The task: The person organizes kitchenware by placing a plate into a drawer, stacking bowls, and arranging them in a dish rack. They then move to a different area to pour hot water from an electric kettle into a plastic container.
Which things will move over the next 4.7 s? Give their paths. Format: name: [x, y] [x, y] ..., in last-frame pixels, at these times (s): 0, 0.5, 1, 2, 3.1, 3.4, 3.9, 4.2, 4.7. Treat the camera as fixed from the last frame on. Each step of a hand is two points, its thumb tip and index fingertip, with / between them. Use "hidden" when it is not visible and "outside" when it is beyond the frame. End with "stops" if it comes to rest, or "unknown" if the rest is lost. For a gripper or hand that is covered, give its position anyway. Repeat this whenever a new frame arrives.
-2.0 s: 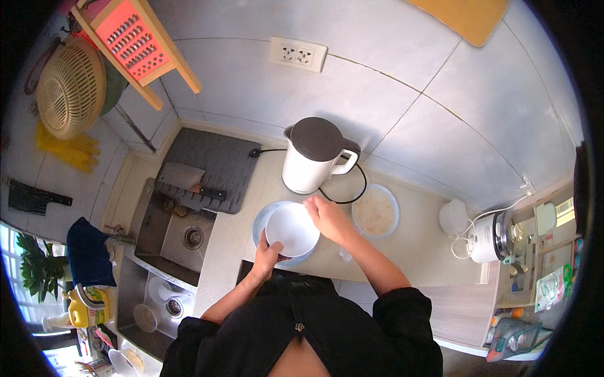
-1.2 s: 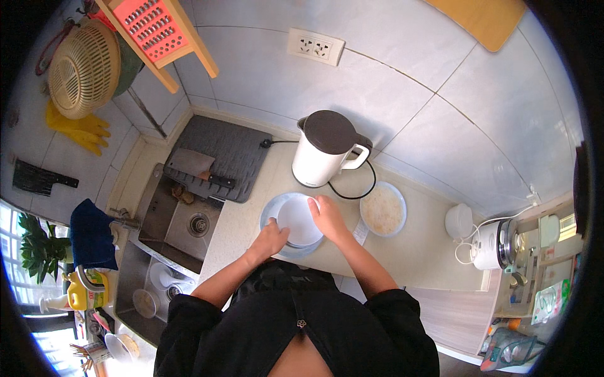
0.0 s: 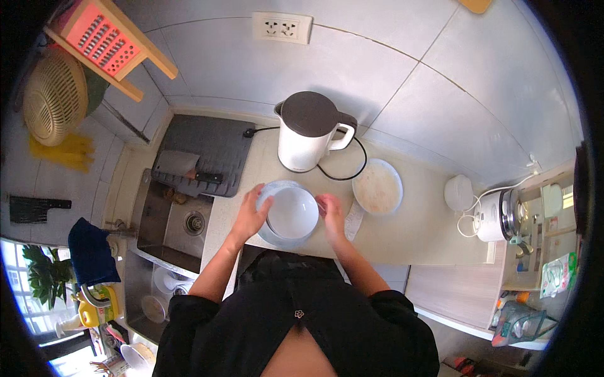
pale blue patterned deep plate: [284, 214] [281, 213] [285, 216] [245, 337] outside outside outside outside outside
white ceramic bowl: [292, 213] [292, 213] [295, 216] [241, 340] outside outside outside outside outside
left hand: [269, 200]/[262, 187] [251, 225]/[247, 221] [264, 236]/[260, 219] [267, 359]/[250, 354] outside outside outside outside outside
right hand: [328, 196]/[321, 194] [334, 197]/[324, 195] [322, 197]/[313, 194] [207, 280]/[209, 283] [114, 251]/[116, 250] [129, 273]/[132, 273] outside outside outside

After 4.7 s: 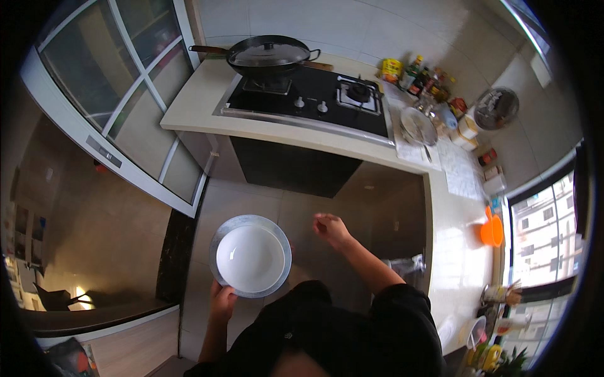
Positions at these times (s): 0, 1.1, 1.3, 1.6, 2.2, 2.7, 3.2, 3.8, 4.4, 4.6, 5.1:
pale blue patterned deep plate: [250, 255] [243, 184] [242, 190] [241, 194] [243, 196] [223, 200] [220, 199] [231, 201] [235, 206] [228, 206] [232, 203]
white ceramic bowl: [250, 258] [246, 197] [246, 203] [246, 203] [240, 182] [304, 193] [286, 211] [279, 204] stops
white ceramic bowl: hidden hidden hidden hidden hidden [225, 203] [219, 203] [233, 197] [298, 185] [307, 201] [288, 216]
black dish rack drawer: [294, 162] [291, 177] [291, 188] [286, 197] stops
left hand: [233, 284]/[232, 268] [223, 205]/[222, 197] [221, 211]/[222, 202] [220, 214]/[220, 203] [224, 219]/[223, 206] [205, 222]/[205, 209] [202, 219]/[202, 209] [213, 223]/[213, 210] stops
right hand: [320, 217]/[316, 216] [297, 192]/[298, 186] [294, 213]/[293, 207] [288, 221]/[286, 221] [261, 173]/[265, 167] [312, 201]/[314, 191] [281, 217]/[296, 207] [257, 184]/[265, 186] [304, 194]/[307, 177] [314, 208]/[321, 196] [286, 222]/[299, 210]

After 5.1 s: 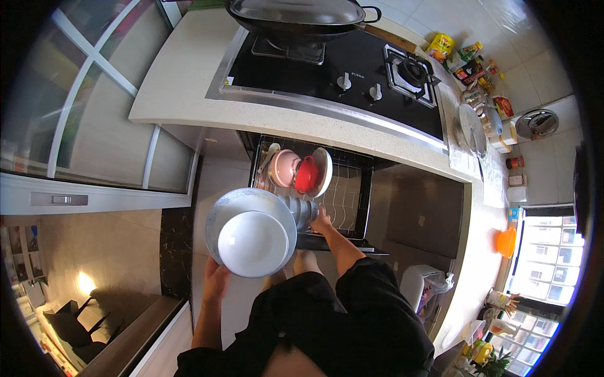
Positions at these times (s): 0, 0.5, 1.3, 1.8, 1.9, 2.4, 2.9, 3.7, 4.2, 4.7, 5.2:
pale blue patterned deep plate: [251, 231] [264, 229] [257, 231] [265, 227] [266, 227] [274, 236] [262, 235] [337, 231] [345, 180] [324, 178] hidden
white ceramic bowl: [252, 243] [272, 240] [353, 215] [323, 217] stops
white ceramic bowl: hidden hidden [263, 236] [271, 233] [274, 233] [311, 243] [344, 223] [340, 220] stops
left hand: [230, 264]/[224, 243] [242, 259]/[239, 238] [232, 257]/[230, 238] [239, 252]/[238, 233] [241, 253]/[240, 233] [250, 257]/[248, 238] [239, 256]/[236, 238] [305, 248]/[309, 243] [280, 253]/[282, 254] [287, 251]/[289, 251] [287, 220]/[289, 217]
right hand: [307, 222]/[320, 205] [298, 233]/[310, 228] [360, 227]/[368, 213] [318, 219]/[329, 207] [323, 213]/[328, 207] [332, 241]/[333, 230] [345, 220]/[356, 211] [360, 244]/[354, 234] [347, 190]/[356, 185] [323, 181]/[336, 171] [365, 226]/[366, 226]

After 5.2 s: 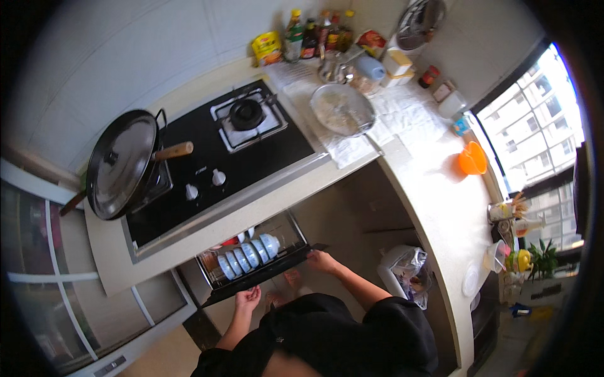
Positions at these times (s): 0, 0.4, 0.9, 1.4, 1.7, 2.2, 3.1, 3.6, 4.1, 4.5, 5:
black dish rack drawer: [253, 258] [238, 236] [263, 213] hidden hidden hidden hidden hidden hidden hidden hidden
left hand: [249, 291]/[251, 286] [230, 246]/[234, 241] [248, 222]/[253, 222] [334, 277]/[334, 279] [361, 315]/[358, 316] [388, 330]/[385, 328] [414, 365]/[413, 365] outside outside outside outside
right hand: [307, 262]/[309, 260] [332, 280]/[334, 276] [324, 336]/[326, 331] [336, 368]/[332, 365] outside outside outside outside outside outside outside

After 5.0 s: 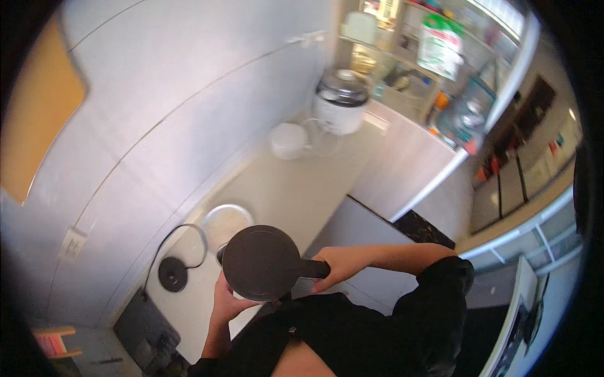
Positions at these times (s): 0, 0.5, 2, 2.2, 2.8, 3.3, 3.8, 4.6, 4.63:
white electric kettle with dark lid: [261, 265] [433, 245] [493, 142] [490, 129] [481, 98] [471, 76] [462, 62] [450, 45] [449, 45]
left hand: [268, 302]/[244, 260] [417, 271]/[417, 236] [491, 150]/[485, 138] [488, 135]/[482, 125] [481, 102]/[475, 96] [470, 80]/[465, 74] [460, 64]/[457, 60] [431, 48]/[431, 48] [431, 48]/[431, 48]
right hand: [315, 292]/[319, 284] [448, 281]/[447, 281] [503, 155]/[501, 156] [500, 139]/[497, 141] [488, 107]/[486, 107] [477, 83]/[476, 83] [466, 68]/[466, 68] [455, 47]/[455, 47] [455, 46]/[455, 46]

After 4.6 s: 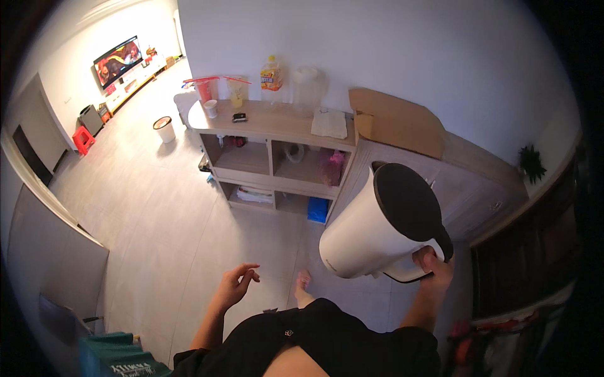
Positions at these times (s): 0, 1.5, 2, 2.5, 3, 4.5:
white electric kettle with dark lid: [383, 221] [345, 86] [343, 80] [342, 82] [341, 81] [363, 81]
left hand: [254, 274]/[257, 269] [288, 117]/[290, 117] [304, 82]/[295, 78] [303, 87]/[296, 83] [303, 85]/[299, 80] [305, 83]/[293, 80]
right hand: [431, 258]/[427, 245] [363, 90]/[367, 95] [362, 82]/[365, 87] [361, 86]/[364, 90] [358, 84]/[360, 89] [384, 79]/[388, 88]

